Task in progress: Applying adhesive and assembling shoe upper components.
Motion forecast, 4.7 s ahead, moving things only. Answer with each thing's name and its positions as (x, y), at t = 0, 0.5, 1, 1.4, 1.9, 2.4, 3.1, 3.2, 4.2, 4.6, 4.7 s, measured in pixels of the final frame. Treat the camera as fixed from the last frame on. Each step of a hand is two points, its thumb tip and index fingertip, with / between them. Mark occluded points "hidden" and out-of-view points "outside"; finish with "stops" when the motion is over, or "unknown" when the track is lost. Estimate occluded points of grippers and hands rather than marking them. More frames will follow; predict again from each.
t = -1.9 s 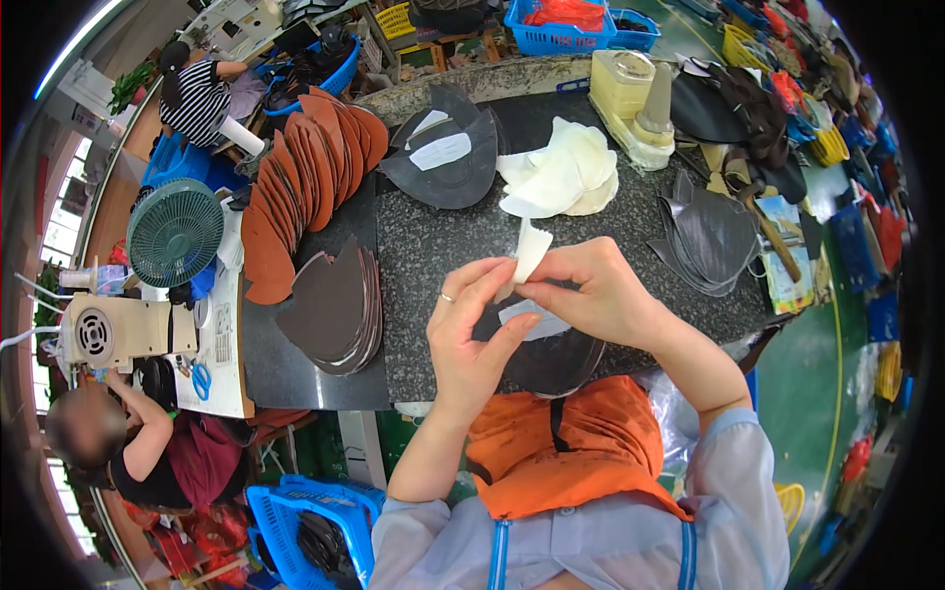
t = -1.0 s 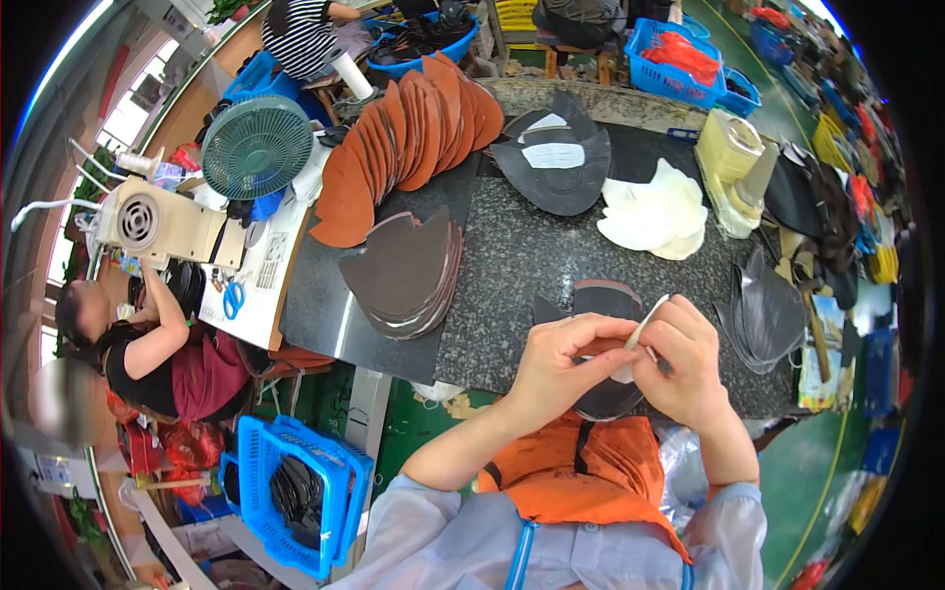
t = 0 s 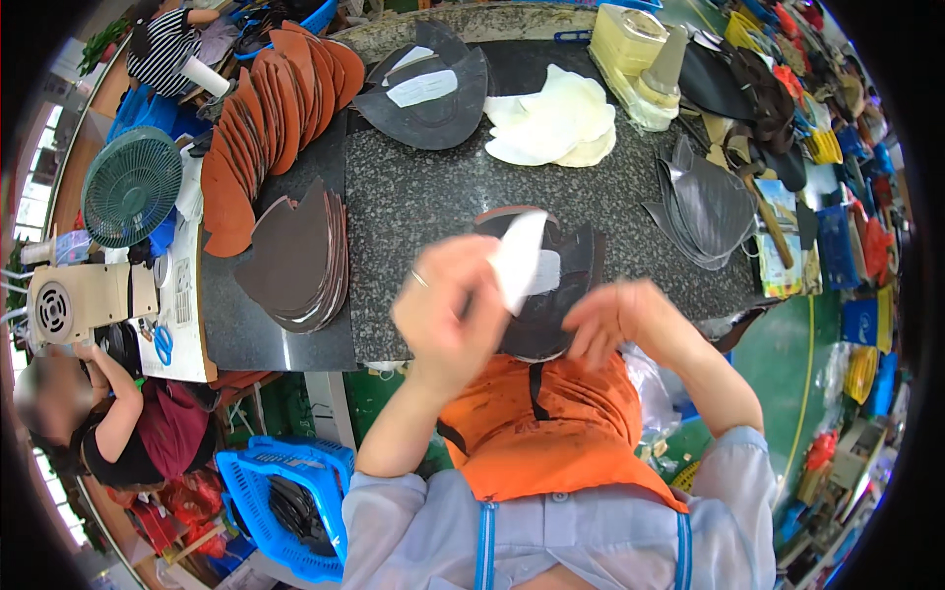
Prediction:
white toe reinforcement piece: (517, 258) (562, 309) (529, 331) (524, 315) (513, 305) (513, 309) (535, 322) stops
dark brown fabric lining: (709, 204) (709, 204) (709, 204) (709, 204) (709, 204) (704, 198) (610, 257) (609, 246) (568, 267) (606, 301) (591, 307)
clear plastic backing film: hidden hidden hidden hidden hidden hidden hidden hidden (639, 281) (680, 298) (678, 294)
left hand: (491, 275)/(492, 266) (546, 388)/(533, 363) (481, 322)/(468, 294) (470, 305)/(464, 291) (553, 361)/(560, 302) (595, 346)/(604, 301) (570, 281)/(569, 273) (571, 275)/(575, 271) (508, 216)/(523, 214) (619, 362)/(633, 324) (547, 321)/(515, 270)
right hand: (601, 309)/(586, 328) (581, 293)/(572, 294) (566, 323)/(564, 315) (562, 300)/(561, 293) (592, 278)/(602, 243) (713, 252)/(708, 236) (588, 290)/(579, 291) (585, 287)/(577, 290) (677, 255)/(672, 243) (646, 283)/(603, 281) (655, 276)/(594, 269)

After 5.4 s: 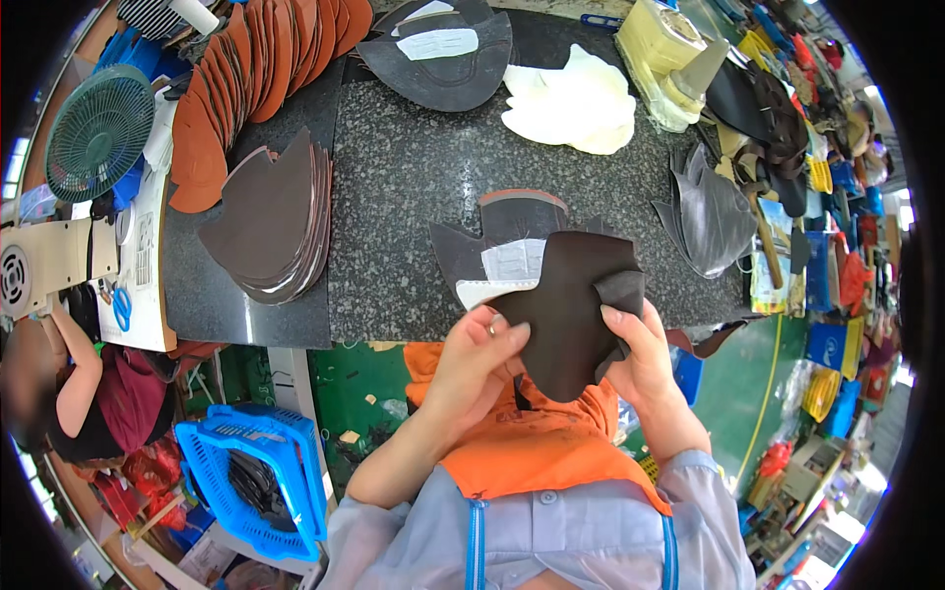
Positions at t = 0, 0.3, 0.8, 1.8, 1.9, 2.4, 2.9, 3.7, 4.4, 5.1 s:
stack of dark leather shoe uppers: (509, 254) (509, 254) (509, 254) (509, 254) (509, 254) (285, 183) (259, 216) stops
dark brown fabric lining: (569, 310) (536, 306) (518, 294) (521, 253) (521, 252) (261, 171) (250, 215) stops
dark leather upper with pale patch: (439, 49) (439, 49) (439, 49) (439, 49) (439, 49) (439, 49) (436, 48) (494, 244) stops
white toe reinforcement piece: hidden hidden hidden hidden hidden (586, 106) (583, 107) (519, 257) (514, 285) (467, 295)
dark brown fabric lining: (715, 215) (715, 215) (715, 215) (715, 215) (715, 215) (715, 215) (715, 215) (715, 215) (714, 216) (588, 244)
left hand: (521, 333)/(520, 303) (472, 304)/(465, 304) (446, 258)/(433, 263) (554, 356)/(586, 307) (549, 343)/(591, 312) (273, 280)/(244, 224) (452, 111)/(474, 84) (478, 251)/(477, 232) (537, 361)/(550, 310) (551, 276)/(556, 265)
right hand: (607, 310)/(594, 280) (585, 298)/(577, 284) (570, 269)/(575, 265) (591, 222)/(604, 214) (595, 204)/(610, 194) (546, 143)/(531, 118) (640, 135)/(650, 121) (558, 235)/(569, 230) (704, 276)/(703, 271) (562, 291)/(553, 292)

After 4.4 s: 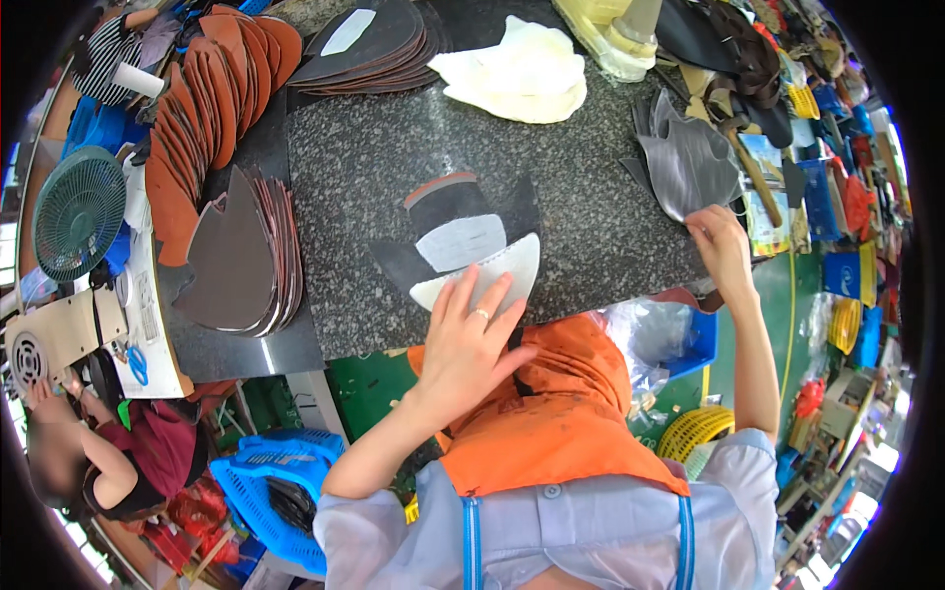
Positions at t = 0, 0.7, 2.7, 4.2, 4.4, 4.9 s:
white toe reinforcement piece: (484, 277) (528, 268) stops
dark brown fabric lining: (690, 162) (550, 220) (477, 288) (468, 263) stops
left hand: (525, 349)/(526, 295) (514, 262)/(519, 250) (411, 278)/(405, 282) (480, 294)/(487, 255) (502, 279)/(480, 207) (435, 93)/(414, 50)
right hand: (691, 227)/(689, 222) (531, 274)/(522, 278) (524, 240)/(525, 228) (522, 196)/(529, 206) (526, 207)/(530, 200) (539, 100)/(540, 90)

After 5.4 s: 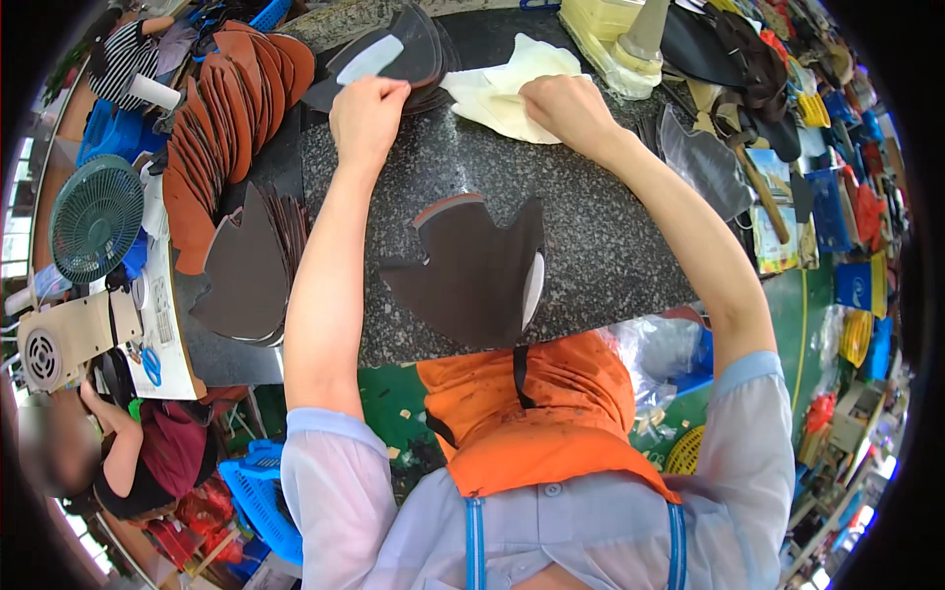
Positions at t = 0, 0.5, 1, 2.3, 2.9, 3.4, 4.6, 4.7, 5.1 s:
dark leather upper with pale patch: (374, 60) (400, 177) (400, 177) (400, 177) (471, 270) (477, 289) stops
white toe reinforcement piece: hidden hidden hidden hidden (547, 81) (602, 7) (598, 357) (564, 341) (463, 213)
bunch of white reinforcement pieces: (512, 91) (512, 91) (512, 91) (512, 91) (512, 91) (512, 91) (462, 102) (498, 80) (481, 100)
left hand: (406, 91)/(398, 86) (551, 328)/(552, 266) (540, 342)/(520, 269) (555, 333)/(542, 261) (544, 293)/(532, 260) (558, 178)/(520, 125) (556, 336)/(554, 327) (521, 292)/(523, 290) (467, 216)/(442, 173)
right hand: (534, 101)/(536, 101) (527, 98)/(523, 92) (572, 231)/(554, 215) (560, 249)/(556, 234) (545, 85)/(539, 76) outside (483, 42)/(480, 67) (519, 30)/(529, 36) (503, 211)/(493, 200)

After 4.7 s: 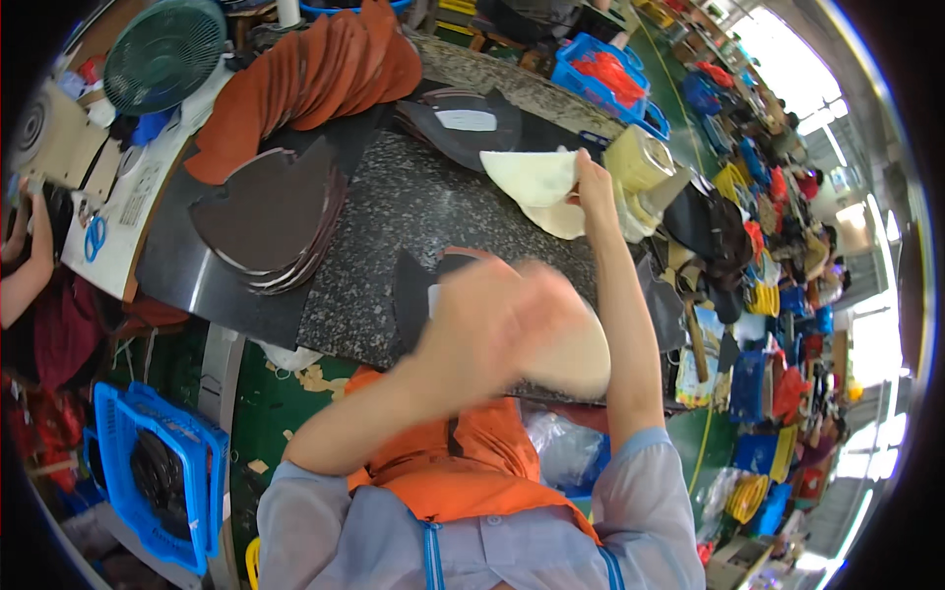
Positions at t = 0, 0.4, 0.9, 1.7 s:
white toe reinforcement piece: (570, 347) (512, 251) (534, 262) (500, 264)
left hand: (552, 307)/(554, 306) (522, 252)/(515, 218) (521, 299)/(532, 273) (468, 292)/(477, 263)
right hand: (571, 152)/(572, 159) (536, 263)/(531, 254) (535, 302)/(532, 289) (494, 285)/(489, 278)

